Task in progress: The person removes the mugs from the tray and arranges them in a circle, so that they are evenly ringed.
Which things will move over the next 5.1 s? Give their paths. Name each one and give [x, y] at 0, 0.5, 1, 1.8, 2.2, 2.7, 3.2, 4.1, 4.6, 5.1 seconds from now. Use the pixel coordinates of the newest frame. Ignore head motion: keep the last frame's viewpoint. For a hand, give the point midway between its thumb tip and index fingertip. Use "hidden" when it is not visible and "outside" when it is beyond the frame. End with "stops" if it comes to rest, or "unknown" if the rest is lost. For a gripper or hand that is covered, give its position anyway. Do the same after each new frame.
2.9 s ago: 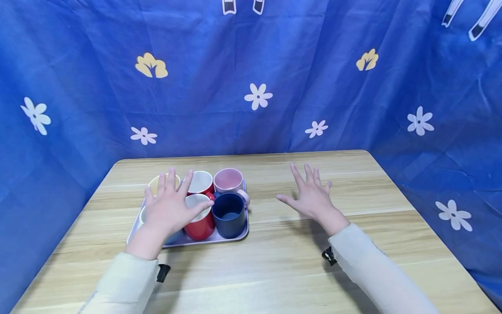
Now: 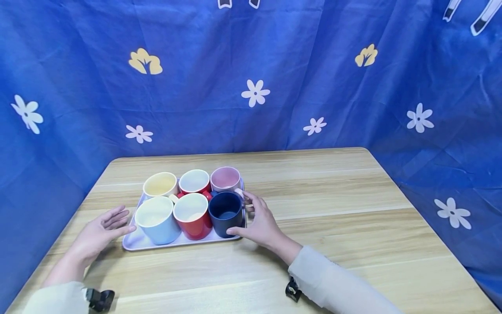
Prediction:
dark blue mug: [226, 214] [226, 214] [226, 214] [226, 214] [227, 212] [236, 196] [260, 183] [285, 182] [293, 177] [296, 170]
left hand: [114, 217] [115, 224] [119, 227] [118, 228] stops
right hand: [222, 211] [217, 212] [214, 210] [212, 208] [213, 206] [223, 190] [248, 177] [272, 175] [280, 169] [284, 163]

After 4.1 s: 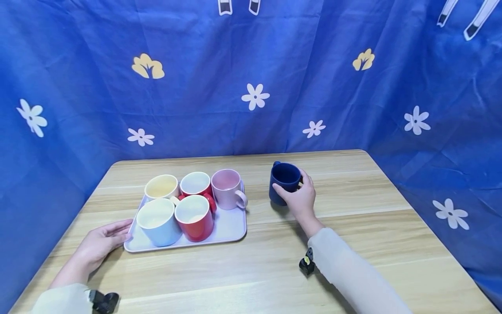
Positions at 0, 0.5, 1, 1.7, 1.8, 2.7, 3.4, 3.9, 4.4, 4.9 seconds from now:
dark blue mug: [285, 183] [293, 178] [296, 171] stops
right hand: [272, 176] [280, 171] [284, 165] [283, 163] [283, 163] [283, 164] [285, 168] [277, 173] [253, 183] [231, 194]

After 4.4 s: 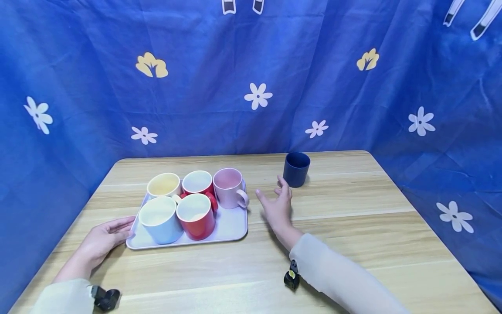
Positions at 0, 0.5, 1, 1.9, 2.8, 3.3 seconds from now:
right hand: [255, 183] [233, 193] [205, 207] [183, 210] [179, 211] [181, 202]

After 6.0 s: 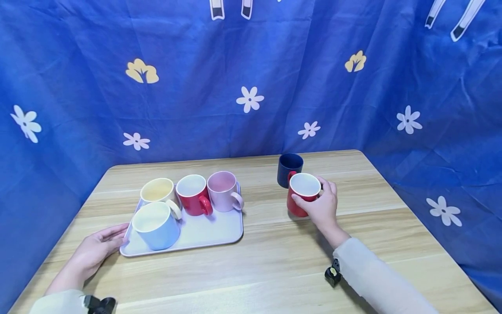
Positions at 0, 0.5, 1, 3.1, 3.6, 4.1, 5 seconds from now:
red mug with white inside: [303, 194] [317, 190] [317, 182] [314, 177] stops
right hand: [292, 187] [305, 182] [305, 174] [302, 170] [305, 173] [303, 172] [251, 177]

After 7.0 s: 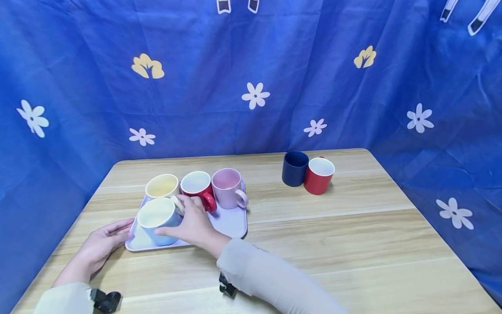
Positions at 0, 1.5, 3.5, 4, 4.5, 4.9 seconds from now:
light blue mug: [160, 222] [158, 221] [221, 171] [253, 165] [270, 171] [276, 179]
right hand: [151, 214] [141, 217] [207, 163] [240, 156] [258, 162] [264, 171]

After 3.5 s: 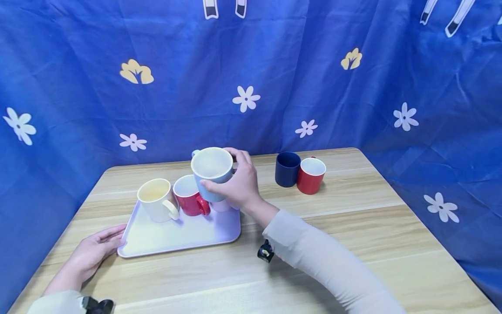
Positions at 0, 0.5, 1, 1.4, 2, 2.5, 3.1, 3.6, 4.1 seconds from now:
light blue mug: [213, 174] [245, 167] [263, 172] [269, 180] stops
right hand: [199, 165] [232, 158] [250, 164] [256, 172] [258, 176] stops

